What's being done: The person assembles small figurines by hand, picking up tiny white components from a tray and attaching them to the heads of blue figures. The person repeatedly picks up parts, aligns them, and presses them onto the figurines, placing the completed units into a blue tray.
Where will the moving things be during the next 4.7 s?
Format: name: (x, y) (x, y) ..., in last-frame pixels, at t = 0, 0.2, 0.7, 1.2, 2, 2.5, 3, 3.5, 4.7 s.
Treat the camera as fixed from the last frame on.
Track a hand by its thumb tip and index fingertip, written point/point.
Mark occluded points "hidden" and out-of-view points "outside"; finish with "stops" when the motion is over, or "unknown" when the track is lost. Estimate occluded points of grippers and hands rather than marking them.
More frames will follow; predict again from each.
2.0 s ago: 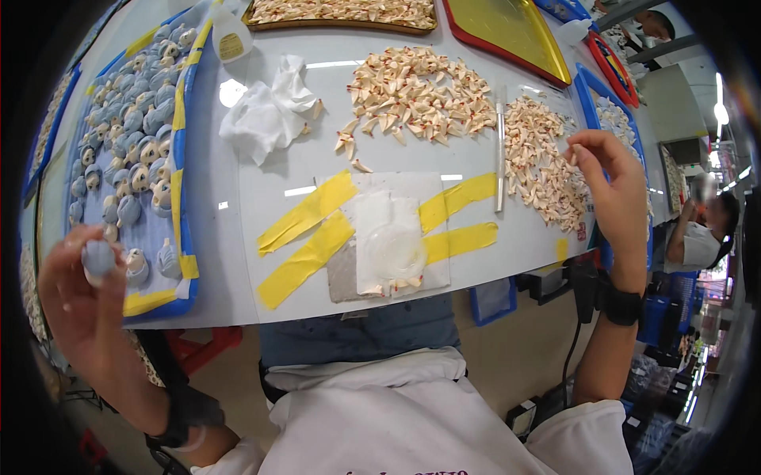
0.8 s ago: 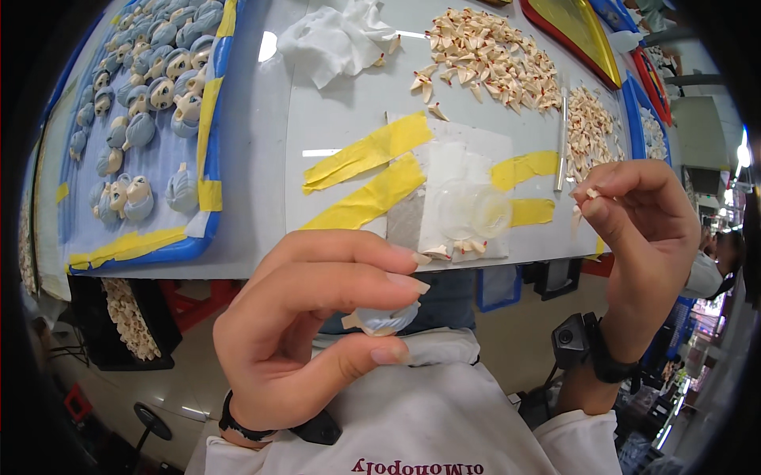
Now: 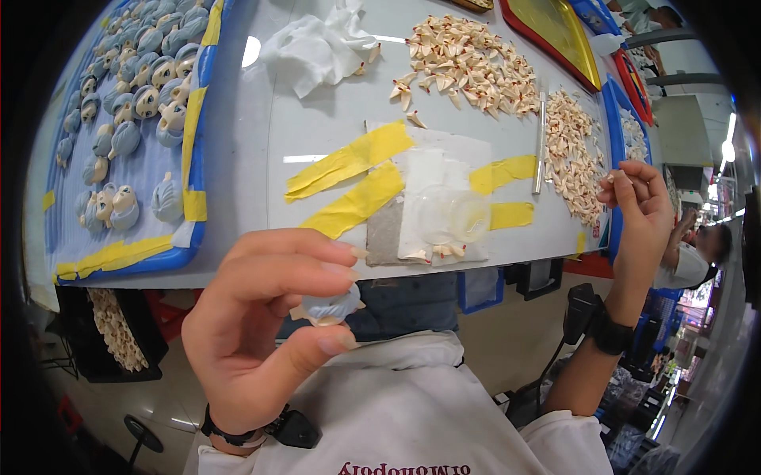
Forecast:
blue-haired figurine head: (329, 304) (333, 300) (333, 293) (314, 290) (308, 287) (306, 288) (341, 304) (339, 310) (346, 315)
tiny cream ear piece with red dot: (611, 177) (617, 181) (614, 184) (626, 181) (624, 177) (625, 179) (623, 197) (609, 214) (488, 228)
left hand: (358, 342)/(314, 270) (351, 340)/(331, 269) (360, 323)/(317, 252) (332, 323)/(310, 259) (324, 319)/(305, 259) (324, 322)/(301, 258) (379, 348)/(328, 265) (375, 352)/(330, 274) (368, 362)/(342, 285)
right hand: (624, 173)/(618, 164) (627, 173)/(622, 170) (623, 180)/(624, 169) (631, 175)/(628, 163) (631, 171)/(628, 158) (631, 177)/(627, 167) (635, 199)/(628, 188) (597, 231)/(622, 211) (513, 218)/(517, 205)

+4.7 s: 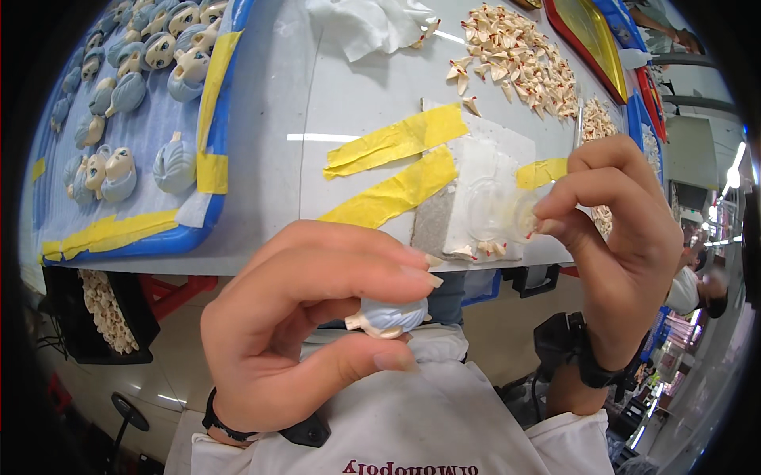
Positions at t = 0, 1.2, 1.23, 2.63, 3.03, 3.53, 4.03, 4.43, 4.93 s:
blue-haired figurine head: (391, 315) (462, 366) (455, 366) (423, 333) (424, 317) (483, 331) (470, 341) (667, 227) hidden
tiny cream ear piece with red dot: (534, 229) (491, 367) (482, 367) hidden hidden hidden hidden hidden hidden
tiny cream ear piece with red dot: hidden hidden hidden (579, 217) (535, 217) (524, 319) (504, 338) hidden hidden
left hand: (411, 367)/(390, 281) (458, 377)/(445, 323) (460, 378)/(439, 317) (438, 390)/(392, 255) (449, 382)/(392, 232) (529, 383)/(447, 241) (483, 399)/(445, 293) (238, 266)/(167, 174) (99, 170)/(94, 128)
right hand: (558, 221)/(568, 210) (524, 334)/(577, 304) (571, 300)/(613, 266) (583, 219)/(597, 209) (561, 220)/(570, 218) (530, 317)/(550, 297) (502, 366)/(553, 309) (660, 235)/(663, 211) (646, 219)/(651, 197)

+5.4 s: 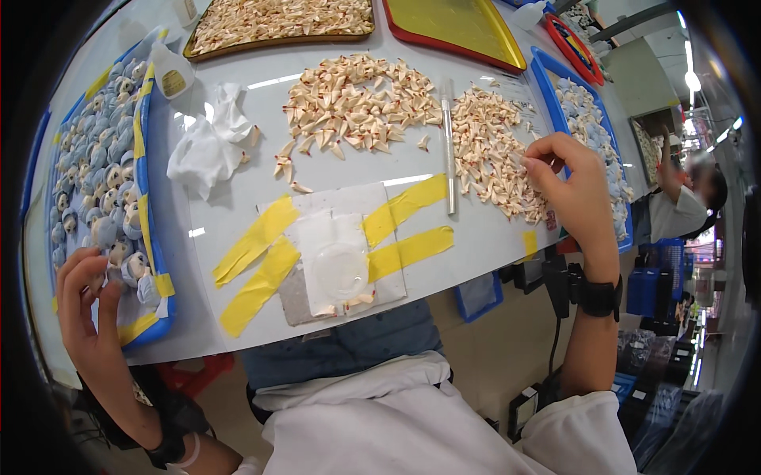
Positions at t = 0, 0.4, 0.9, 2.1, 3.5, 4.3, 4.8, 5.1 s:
blue-haired figurine head: (95, 283) (85, 291) (171, 378) (268, 363) (258, 366) (280, 367) (269, 367) (253, 359)
tiny cream ear piece with red dot: hidden hidden (549, 141) (368, 261) (274, 369) (298, 374) (286, 373) (266, 365)
tiny cream ear piece with red dot: hidden hidden hidden hidden hidden hidden (398, 90) (432, 116)
left hand: (105, 286)/(98, 267) (83, 297)/(74, 274) (195, 409)/(150, 352) (301, 413)/(260, 332) (297, 393)/(237, 337) (309, 392)/(267, 344) (300, 387)/(252, 344) (285, 377)/(245, 346)
right hand: (533, 165)/(535, 157) (503, 163)/(498, 148) (555, 150)/(555, 141) (404, 251)/(387, 240) (412, 134)/(407, 106) (390, 115)/(381, 100) (411, 91)/(407, 82) (441, 136)/(445, 116)

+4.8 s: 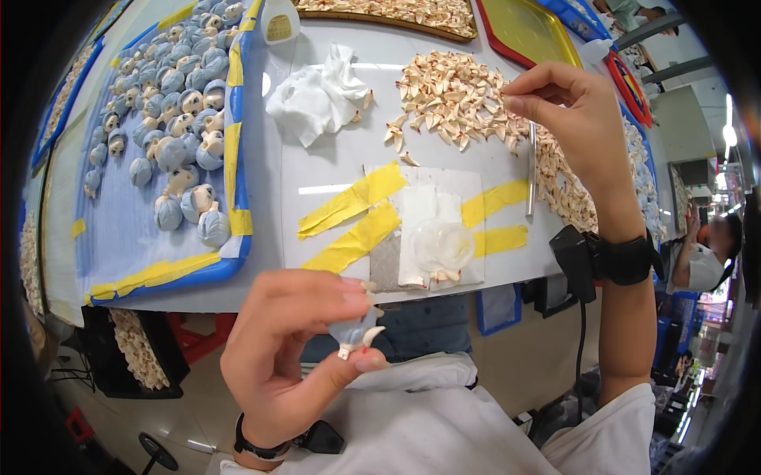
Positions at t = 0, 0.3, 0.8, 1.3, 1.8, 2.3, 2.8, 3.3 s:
blue-haired figurine head: (353, 329) (336, 318) (365, 316) (398, 332) (401, 349) (404, 350) (423, 340) (656, 220)
tiny cream ear piece with red dot: (371, 337) (351, 325) hidden hidden hidden hidden hidden hidden
tiny cream ear piece with red dot: (504, 97) (546, 128) (470, 246) (457, 322) (421, 342) (427, 346) hidden hidden
left hand: (379, 355)/(342, 301) (364, 342)/(337, 301) (387, 382)/(355, 316) (429, 378)/(377, 283) (422, 416)/(379, 314) (429, 413)/(392, 313) (430, 354)/(426, 326) (172, 223)/(153, 162)
right hand: (516, 101)/(512, 92) (551, 146)/(555, 130) (500, 245)/(503, 241) (470, 320)/(490, 298) (437, 337)/(449, 336) (453, 331)/(453, 336) (421, 385)/(441, 310) (654, 228)/(653, 208)

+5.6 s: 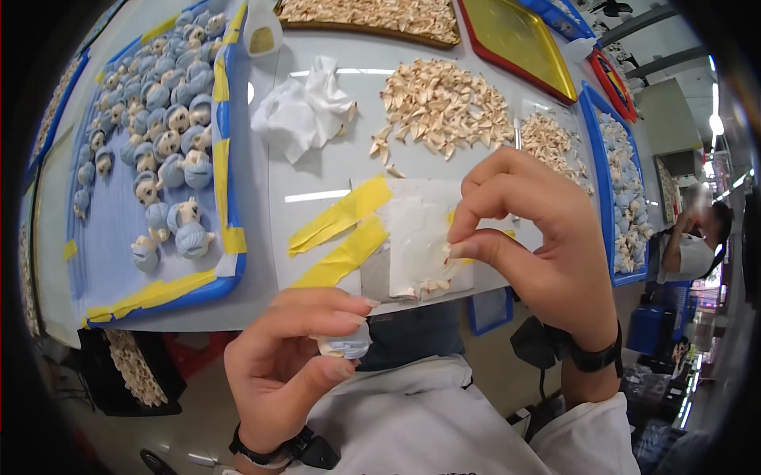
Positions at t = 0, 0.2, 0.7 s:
blue-haired figurine head: (345, 342) (354, 327) (399, 350)
tiny cream ear piece with red dot: (449, 252) (449, 263) (432, 371)
left hand: (353, 365)/(337, 307) (374, 357)/(346, 293) (435, 415)/(392, 321)
right hand: (477, 244)/(484, 227) (478, 252)/(481, 236) (425, 368)/(454, 346)

